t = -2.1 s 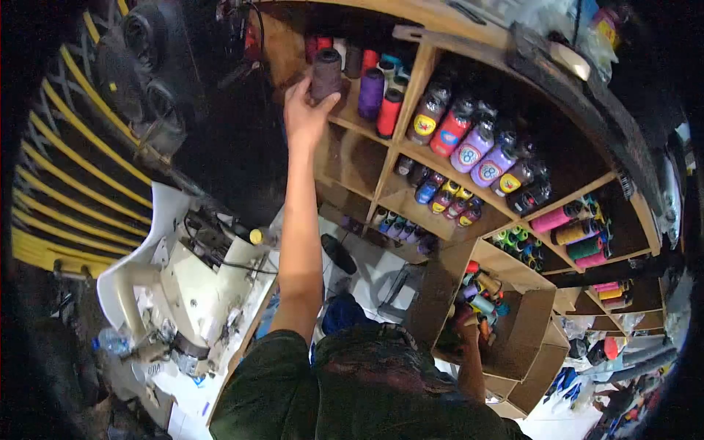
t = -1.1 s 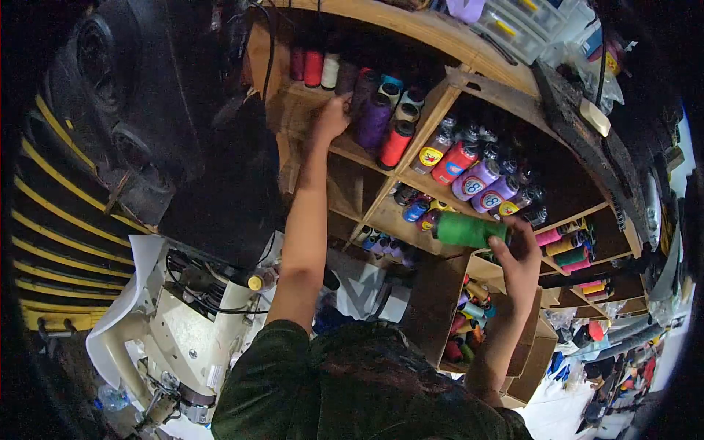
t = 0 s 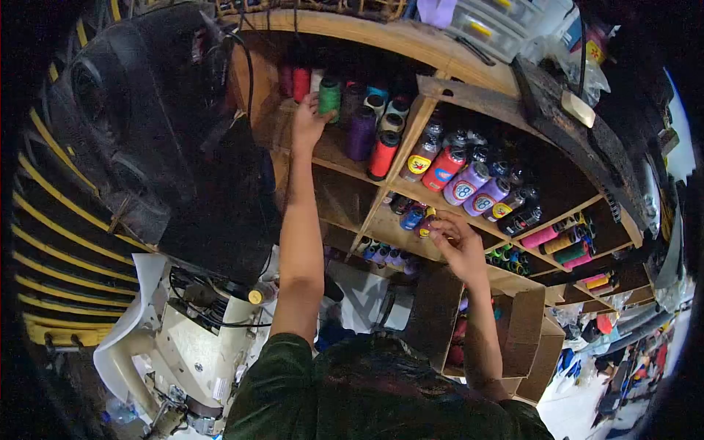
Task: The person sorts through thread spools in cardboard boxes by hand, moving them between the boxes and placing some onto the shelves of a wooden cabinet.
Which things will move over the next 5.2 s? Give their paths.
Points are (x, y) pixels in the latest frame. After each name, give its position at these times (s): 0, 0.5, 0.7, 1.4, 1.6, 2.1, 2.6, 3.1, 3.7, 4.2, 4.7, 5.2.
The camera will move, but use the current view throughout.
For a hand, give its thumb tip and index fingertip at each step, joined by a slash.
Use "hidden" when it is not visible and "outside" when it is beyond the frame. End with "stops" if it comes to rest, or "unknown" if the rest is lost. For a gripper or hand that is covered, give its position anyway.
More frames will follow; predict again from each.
cream thread spool: hidden hidden (467, 326) (432, 323) (468, 317) (474, 306) (329, 128) (310, 94) stops
tan thread spool: hidden hidden hidden (492, 296) (492, 296) (492, 296) (506, 313) (471, 294) (379, 187) (286, 95) stops
left hand: (335, 110)/(323, 95) (322, 111)/(307, 96) (349, 177)/(354, 172) (480, 309)/(480, 304) (486, 319)/(479, 305) (481, 308)/(477, 294) (340, 134)/(322, 117) (314, 95)/(305, 79) (327, 129)/(327, 121) (300, 105)/(282, 94) (299, 100)/(286, 82) (299, 129)/(297, 126)
right hand: (433, 236)/(440, 216) (473, 252)/(473, 242) (507, 292)/(504, 288) (444, 332)/(447, 324) (470, 332)/(474, 319) (475, 334)/(478, 325) (522, 321)/(516, 323) (465, 317)/(463, 301) (368, 222)/(382, 201) (323, 193)/(335, 159) (372, 233)/(374, 214) (478, 299)/(474, 295)

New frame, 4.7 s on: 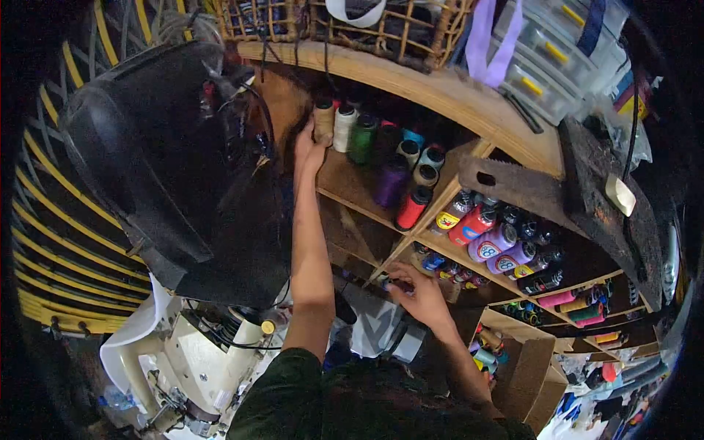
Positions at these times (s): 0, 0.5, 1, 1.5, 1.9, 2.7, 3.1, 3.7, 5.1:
dark charcoal thread spool: hidden hidden (444, 376) (472, 382) (486, 330) (302, 120) (304, 118) (308, 114) hidden
left hand: (331, 133)/(319, 112) (327, 173)/(325, 167) (474, 342)/(466, 349) (476, 359)/(473, 356) (467, 337)/(460, 321) (309, 139)/(293, 135) (309, 137)/(296, 135) (321, 138)/(310, 130) (454, 367)/(457, 365)
right hand: (390, 286)/(395, 266) (486, 350)/(483, 346) (447, 371)/(446, 367) (469, 372)/(465, 371) (466, 349)/(487, 316) (421, 351)/(429, 327) (421, 348)/(426, 327) (430, 347)/(435, 331) (452, 373)/(454, 369)

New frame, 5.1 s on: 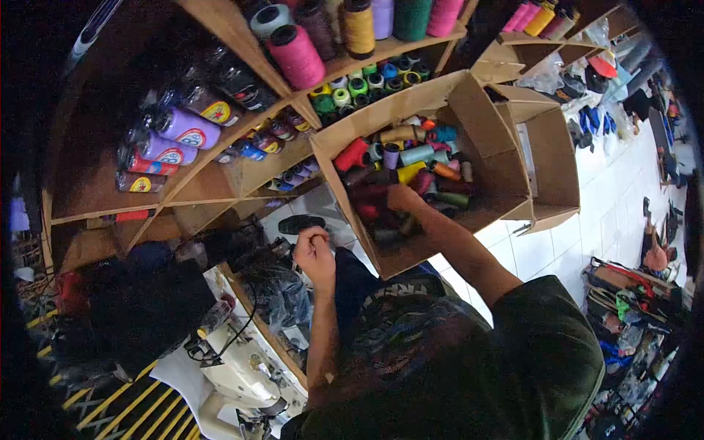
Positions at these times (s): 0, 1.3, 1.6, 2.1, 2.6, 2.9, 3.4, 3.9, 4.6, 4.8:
light blue thread spool: hidden (107, 241) (110, 217) (114, 207) (109, 215) stops
raspberry red thread spool: hidden (378, 164) (315, 173) (245, 209) (111, 265) (97, 242) (107, 223) stops
left hand: (322, 233)/(322, 228) (109, 241)/(100, 241) (112, 220)/(103, 216) (118, 216)/(112, 211) (117, 276)/(113, 261) (105, 243)/(101, 243) (114, 225)/(111, 222) (231, 217)/(229, 212) (377, 178)/(373, 182) (374, 172)/(368, 171)
right hand: (390, 206)/(391, 198) (402, 161)/(410, 156) (343, 175)/(350, 162) (263, 209)/(268, 188) (130, 257)/(128, 252) (149, 258)/(152, 254) (284, 169)/(281, 163) (409, 171)/(419, 165) (407, 181)/(402, 178) (401, 189)/(395, 176)

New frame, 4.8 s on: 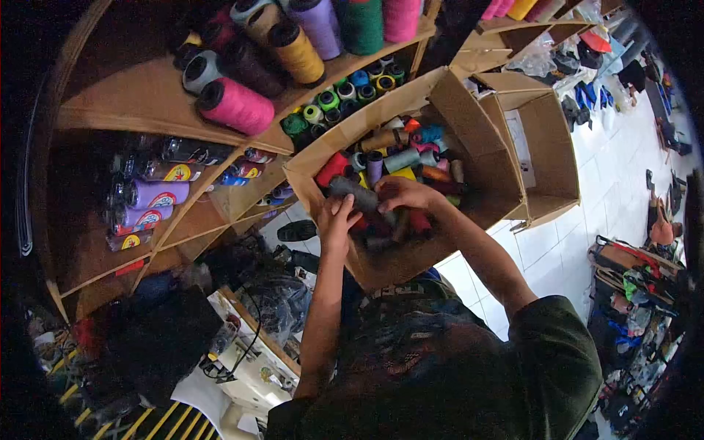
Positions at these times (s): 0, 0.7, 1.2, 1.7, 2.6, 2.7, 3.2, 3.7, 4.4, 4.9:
gray thread spool: (356, 198) (228, 269) (110, 305) (103, 276) stops
tan thread spool: (381, 141) (374, 147) (374, 180) (305, 207) (116, 308) (110, 305) (108, 276) stops
left hand: (350, 196)/(345, 194) (232, 275)/(225, 266) (116, 298)/(110, 303) (113, 272)/(103, 270) (121, 316)/(116, 318) (112, 311)/(108, 317) (113, 283)/(103, 286) (118, 289)/(109, 296) (274, 253)/(276, 251) (311, 223)/(307, 213)
right hand: (381, 210)/(375, 195) (376, 144)/(373, 132) (381, 192)/(375, 181) (313, 226)/(309, 205) (133, 322)/(111, 308) (148, 316)/(127, 299) (201, 279)/(191, 262) (291, 198)/(288, 196) (353, 207)/(385, 196) (363, 209)/(370, 207)

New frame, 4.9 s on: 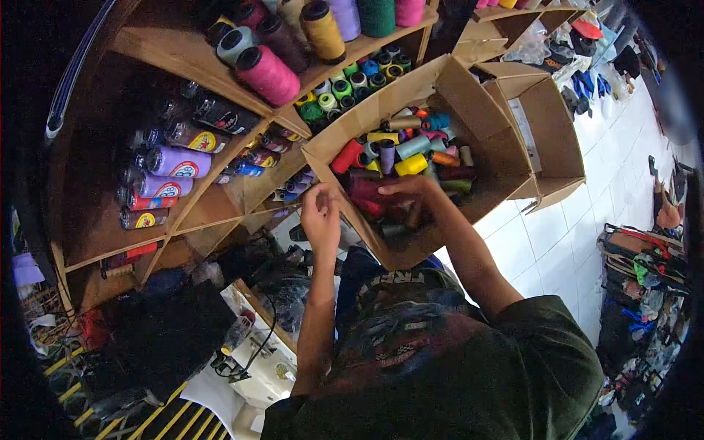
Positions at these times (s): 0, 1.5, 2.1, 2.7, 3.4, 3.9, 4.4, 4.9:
dark maroon thread spool: (372, 191) (103, 313) (107, 286) stops
dark brown thread spool: hidden hidden (344, 178) (200, 246) (111, 316) (120, 285) (118, 294) (112, 304)
left hand: (332, 198)/(327, 188) (106, 292)/(104, 306) (116, 278)/(113, 282) (161, 283)/(157, 277) (116, 296)/(115, 301) (135, 276)/(131, 286) (149, 283)/(144, 287) (187, 289)/(177, 266)
right hand: (380, 189)/(385, 190) (368, 174)/(380, 163) (362, 169)/(369, 155) (259, 196)/(255, 183) (207, 272)/(204, 258) (387, 179)/(391, 174) (374, 202)/(382, 200) (207, 276)/(194, 249)

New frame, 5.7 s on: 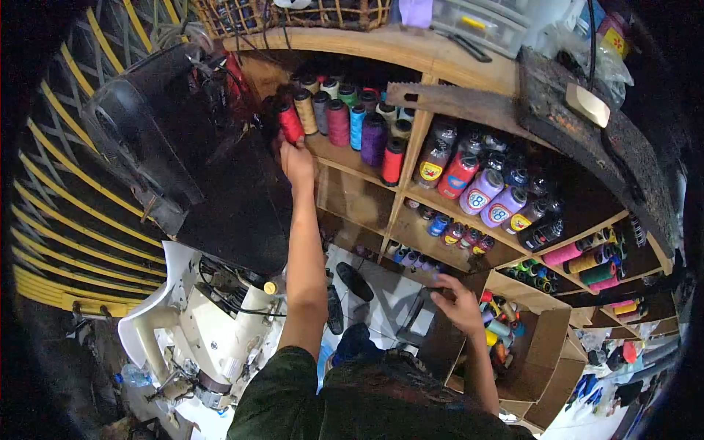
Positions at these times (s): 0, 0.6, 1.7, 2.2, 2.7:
left hand: (298, 137)/(285, 132) (425, 253)/(431, 245) (464, 312)/(472, 304) (465, 315)/(469, 309) (492, 333)/(493, 323)
right hand: (433, 298)/(440, 278) (505, 326)/(505, 322) (477, 298)/(490, 295) (506, 311)/(511, 302) (507, 320)/(516, 314)

